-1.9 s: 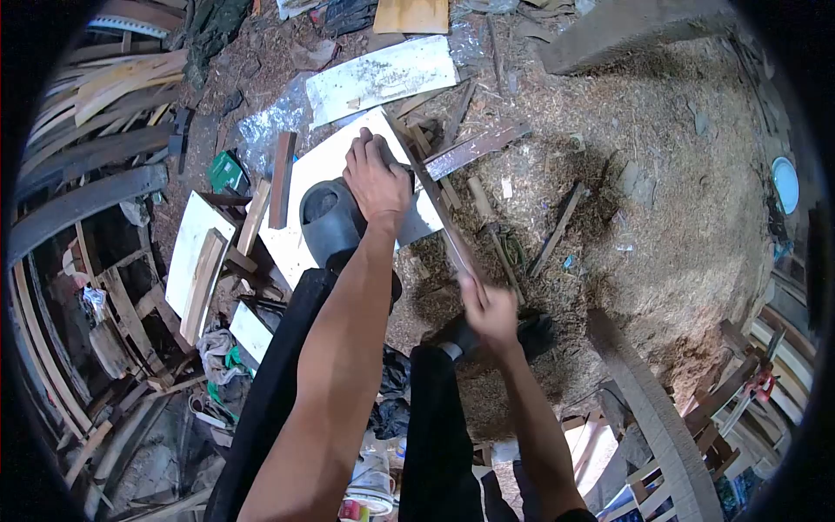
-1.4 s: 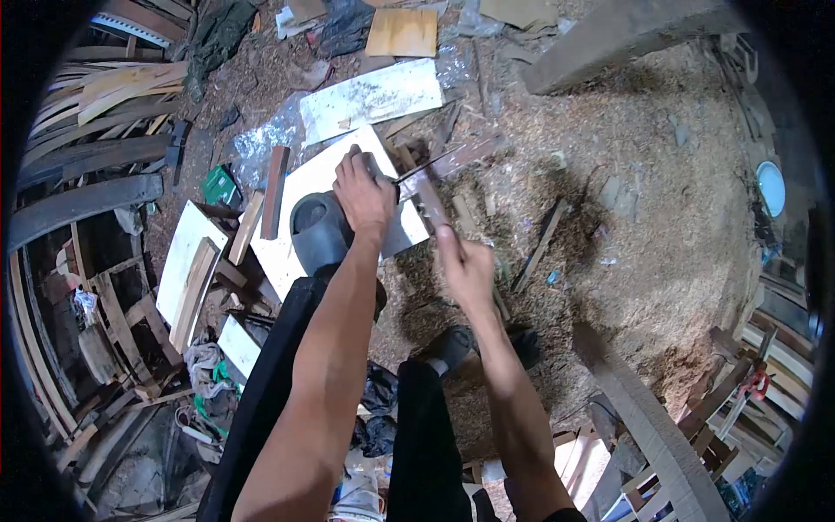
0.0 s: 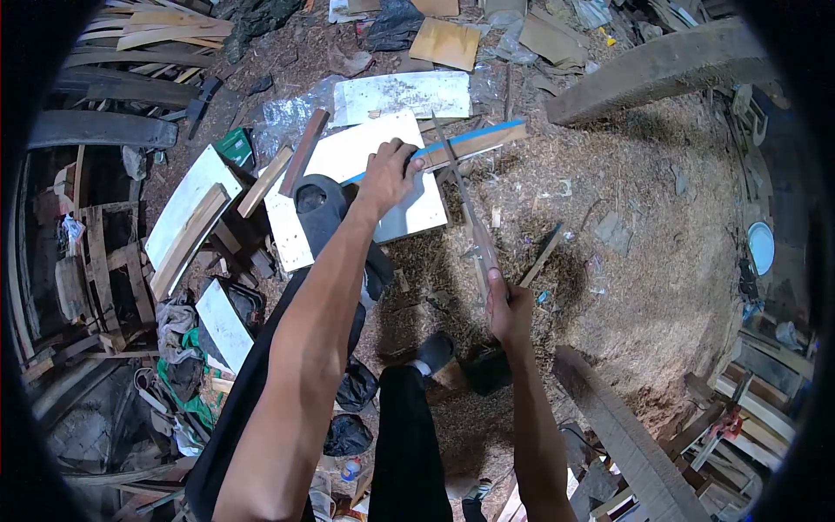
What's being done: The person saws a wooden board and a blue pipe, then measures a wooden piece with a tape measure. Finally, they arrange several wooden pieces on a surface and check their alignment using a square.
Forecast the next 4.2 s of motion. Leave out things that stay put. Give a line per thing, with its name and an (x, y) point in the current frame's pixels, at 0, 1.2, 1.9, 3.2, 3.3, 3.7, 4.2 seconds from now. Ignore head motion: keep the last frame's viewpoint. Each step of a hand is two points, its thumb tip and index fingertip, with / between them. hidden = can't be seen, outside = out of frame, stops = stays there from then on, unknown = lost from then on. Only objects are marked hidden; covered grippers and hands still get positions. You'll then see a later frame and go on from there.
hand saw with wooden handle: (478, 232) (470, 203) (463, 138) (480, 168) (485, 187) (466, 154) (457, 141)
wooden strip with one blue face: (446, 151) (476, 165) stops
left hand: (419, 163)/(415, 149) (427, 133)/(406, 114) (427, 145)/(408, 118) stops
right hand: (494, 271)/(490, 305) (476, 261)/(474, 295) (466, 163)/(464, 181) (496, 209)/(487, 230) (504, 233)/(495, 243) (466, 182)/(465, 190) (452, 157)/(448, 183)

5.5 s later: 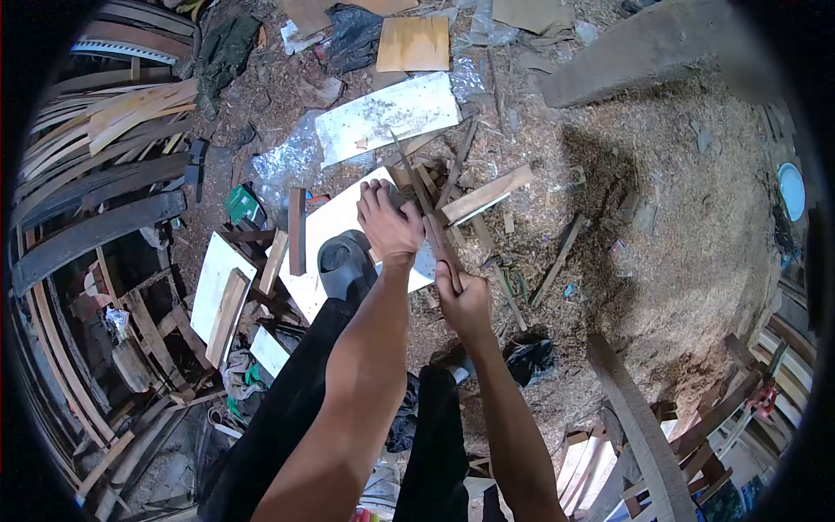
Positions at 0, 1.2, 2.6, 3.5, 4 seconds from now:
hand saw with wooden handle: (429, 219) (429, 218) (441, 242) (454, 280) (462, 301)
right hand: (436, 266)/(442, 288) (437, 269)/(445, 291) (439, 283)/(443, 306) (460, 345)/(463, 344) (471, 374)/(476, 352)

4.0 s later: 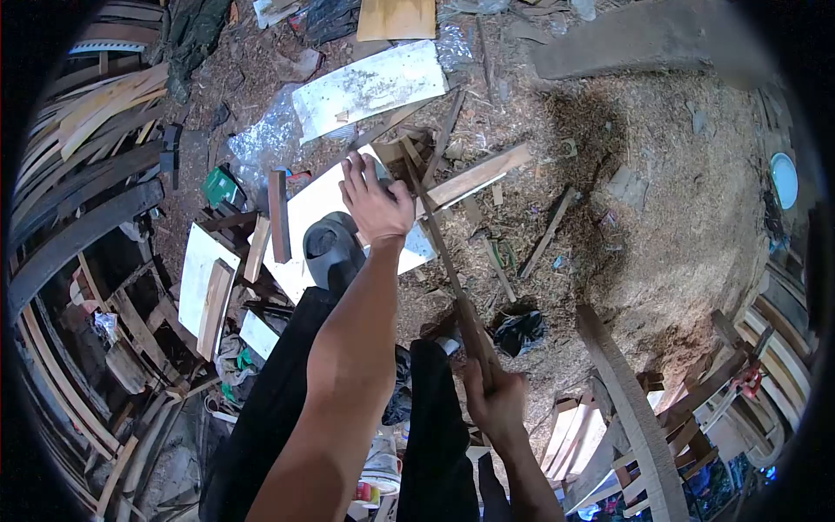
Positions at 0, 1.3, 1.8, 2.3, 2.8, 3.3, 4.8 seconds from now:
hand saw with wooden handle: (458, 290) (452, 292) (449, 274) (430, 216) (425, 201) (440, 238) (433, 214)
right hand: (470, 365)/(474, 342) (461, 370)/(463, 369) (460, 339)/(456, 338) (432, 265)/(438, 265) (421, 240)/(431, 257) (444, 288)/(447, 299) (429, 251)/(437, 269)

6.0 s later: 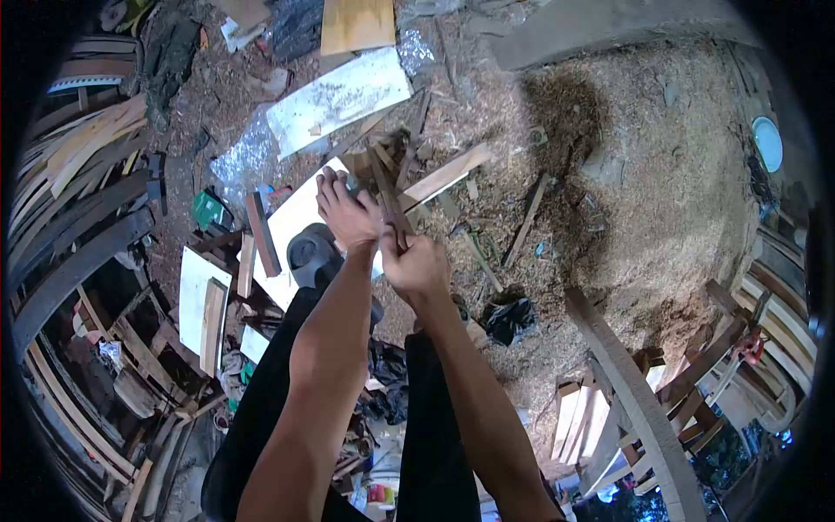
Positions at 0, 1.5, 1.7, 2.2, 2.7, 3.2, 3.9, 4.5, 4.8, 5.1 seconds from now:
hand saw with wooden handle: (390, 202) (398, 221) (402, 226) (415, 263) (406, 239) (421, 262) (415, 276) (418, 281) (400, 217) (424, 293)
wooden strip with one blue face: (423, 191) (422, 187) (418, 187) (418, 190) (420, 189) (411, 183) (428, 210) stops
right hand: (392, 233)/(402, 251) (406, 273)/(412, 281) (410, 278)/(415, 288) (427, 315)/(432, 330) (414, 281)/(420, 297) (441, 314)/(448, 334) (420, 329)/(424, 339) (423, 342)/(431, 327) (397, 252)/(406, 267) (429, 364)/(433, 377)

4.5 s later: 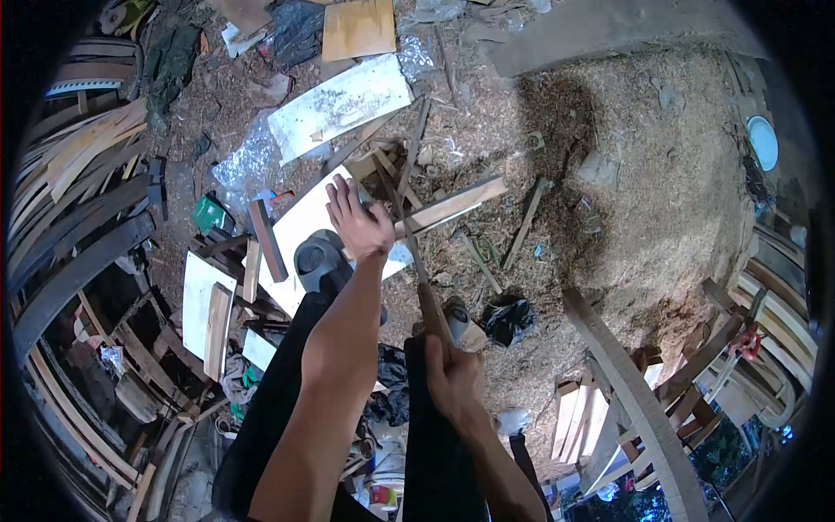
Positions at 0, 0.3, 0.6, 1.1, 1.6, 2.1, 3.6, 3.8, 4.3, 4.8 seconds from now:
hand saw with wooden handle: (424, 284) (405, 223) (430, 296) (415, 253) (423, 275) (428, 291) (415, 247) (410, 241) (431, 301) (422, 263)
right hand: (430, 342)/(436, 328) (403, 257)/(411, 271) (435, 363)/(439, 376) (416, 295)/(422, 305) (426, 320)/(429, 325) (443, 350)/(452, 376) (414, 282)/(417, 294) (408, 275)/(413, 294) (442, 365)/(448, 370) (430, 304)/(435, 317)

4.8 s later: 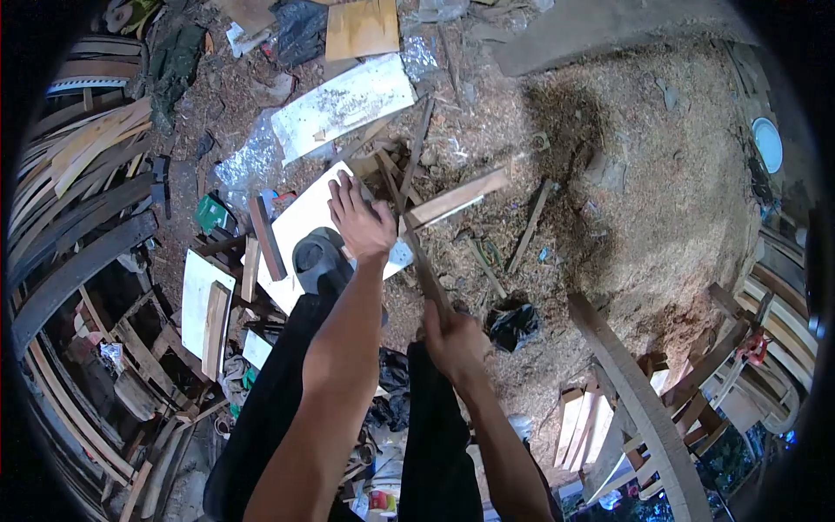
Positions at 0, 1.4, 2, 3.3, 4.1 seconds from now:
hand saw with wooden handle: (421, 261) (431, 275) (400, 214) (427, 266) (413, 253)
right hand: (429, 304)/(435, 318) (443, 332)/(449, 344) (407, 243)/(415, 265) (442, 317)/(446, 324) (421, 303)/(432, 328)

